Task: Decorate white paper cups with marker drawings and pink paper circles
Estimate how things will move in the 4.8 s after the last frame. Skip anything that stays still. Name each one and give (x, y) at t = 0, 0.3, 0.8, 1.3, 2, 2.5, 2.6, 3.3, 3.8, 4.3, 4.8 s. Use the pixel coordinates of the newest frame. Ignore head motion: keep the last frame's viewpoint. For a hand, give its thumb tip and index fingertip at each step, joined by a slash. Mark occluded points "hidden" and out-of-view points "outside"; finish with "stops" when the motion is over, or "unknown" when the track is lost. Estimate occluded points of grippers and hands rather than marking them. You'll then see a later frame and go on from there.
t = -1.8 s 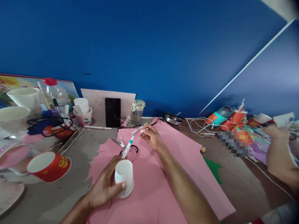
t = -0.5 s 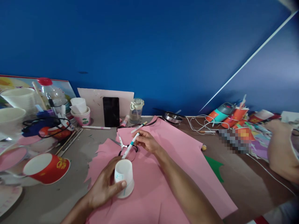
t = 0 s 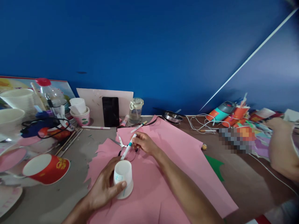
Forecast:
white paper cup with marker drawing: (123, 179) (124, 179) (123, 176) (125, 179) (124, 180) (125, 180) (125, 180) (126, 189) (127, 190) (129, 195) (133, 197)
white marker with teal band: (128, 148) (128, 148) (127, 145) (118, 134) (94, 136) stops
white marker with pink tip: (96, 128) (96, 128) (96, 128) (96, 128) (96, 128) (91, 130) (91, 130) (135, 145) (136, 150) (133, 153) (131, 156)
white cap of pink marker: (85, 127) (85, 127) (85, 127) (85, 127) (85, 127) (85, 128) (85, 130) (131, 161) (131, 162) hidden hidden
left hand: (127, 178)/(127, 166) (127, 179)/(127, 164) (127, 181)/(127, 161) (128, 187)/(128, 169) (128, 189)/(128, 172) (128, 190)/(128, 172) (128, 190)/(128, 172) (124, 191)/(130, 162) (129, 195)/(134, 176) (127, 205)/(135, 183) (129, 215)/(138, 193)
right hand: (131, 139)/(132, 140) (130, 139)/(134, 140) (136, 131)/(139, 134) (128, 132)/(130, 131) (107, 128)/(103, 129) (100, 132)/(95, 131) (101, 133)/(96, 130) (130, 154)/(133, 151) (132, 150)/(132, 155) (128, 156)/(130, 161) (126, 161)/(128, 167)

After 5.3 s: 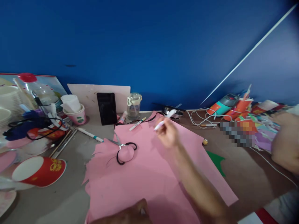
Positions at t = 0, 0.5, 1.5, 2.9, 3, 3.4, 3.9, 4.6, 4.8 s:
white paper cup with marker drawing: (123, 182) (116, 169) (112, 162) (111, 164) stops
white marker with pink tip: (165, 119) (150, 139) (140, 179) (137, 177) (137, 177) (137, 177) (136, 180) (139, 173) (139, 173)
left hand: outside/(145, 213) (107, 166)/(116, 157) (108, 159)/(111, 146) stops
right hand: (163, 123)/(158, 130) (146, 139)/(142, 136) (135, 174)/(124, 171) (130, 172)/(123, 173) (130, 171)/(123, 172) (129, 172)/(122, 172) (128, 174)/(121, 178) (131, 167)/(125, 169) (131, 167)/(125, 170)

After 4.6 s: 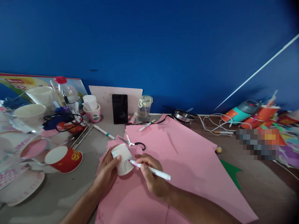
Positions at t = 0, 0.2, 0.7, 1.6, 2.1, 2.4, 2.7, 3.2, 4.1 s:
white marker with pink tip: (150, 169) (150, 169) (152, 168) (149, 179) (152, 168) (151, 172) (149, 180) (152, 167) (153, 167)
left hand: (122, 153)/(121, 142) (121, 154)/(121, 142) (122, 154)/(121, 143) (121, 154)/(121, 142) (121, 154)/(122, 144) (121, 154)/(122, 146) (119, 153)/(123, 148) (121, 154)/(122, 144) (120, 153)/(122, 146)
right hand: (142, 163)/(136, 165) (142, 163)/(136, 165) (145, 162)/(139, 164) (140, 174)/(134, 176) (145, 162)/(139, 164) (142, 168)/(136, 170) (140, 175)/(134, 176) (144, 162)/(139, 163) (145, 162)/(140, 163)

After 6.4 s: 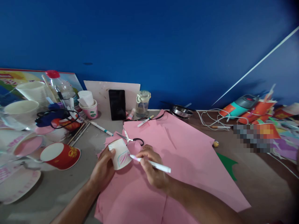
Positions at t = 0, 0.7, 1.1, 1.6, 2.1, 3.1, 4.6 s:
white marker with pink tip: (150, 163) (146, 174) (152, 161) (147, 172) (152, 160) stops
right hand: (142, 159)/(136, 161) (137, 170)/(131, 171) (144, 155)/(138, 158) (138, 167)/(133, 170) (143, 155)/(138, 158) (144, 154)/(138, 158) (141, 156)/(138, 156)

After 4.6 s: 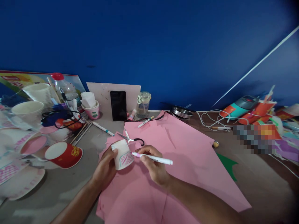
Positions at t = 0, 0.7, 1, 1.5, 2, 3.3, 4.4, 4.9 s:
white marker with pink tip: (152, 158) (152, 160) (149, 163) (151, 160) (148, 164) (148, 163) (150, 164) (144, 167)
right hand: (141, 155)/(139, 155) (141, 156)/(139, 158) (139, 160)/(136, 160) (140, 157)/(138, 160) (137, 162)/(133, 160) (137, 162)/(133, 162) (138, 164)/(136, 167) (133, 167)/(129, 165)

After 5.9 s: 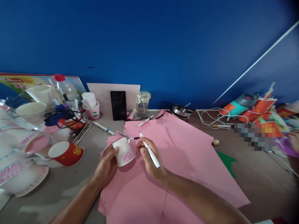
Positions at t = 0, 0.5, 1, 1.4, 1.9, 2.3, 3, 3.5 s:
white paper cup with marker drawing: (124, 152) (126, 155) (126, 154) (128, 154) (131, 155) (130, 155) (130, 153) (128, 158)
white marker with pink tip: (150, 151) (145, 157) (144, 158) (144, 158) (147, 152) (144, 153) (146, 151) (143, 156)
white cap of pink marker: hidden hidden hidden hidden hidden (121, 148) (120, 146) (113, 143)
left hand: (121, 146)/(123, 140) (123, 148)/(125, 141) (122, 147)/(124, 139) (124, 148)/(126, 138) (127, 151)/(127, 139) (126, 150)/(126, 139) (123, 147)/(123, 138) (115, 142)/(112, 135)
right hand: (143, 148)/(140, 140) (138, 158)/(135, 147) (139, 159)/(134, 148) (138, 158)/(135, 147) (141, 152)/(138, 142) (137, 157)/(138, 142) (139, 154)/(137, 142) (137, 159)/(134, 148)

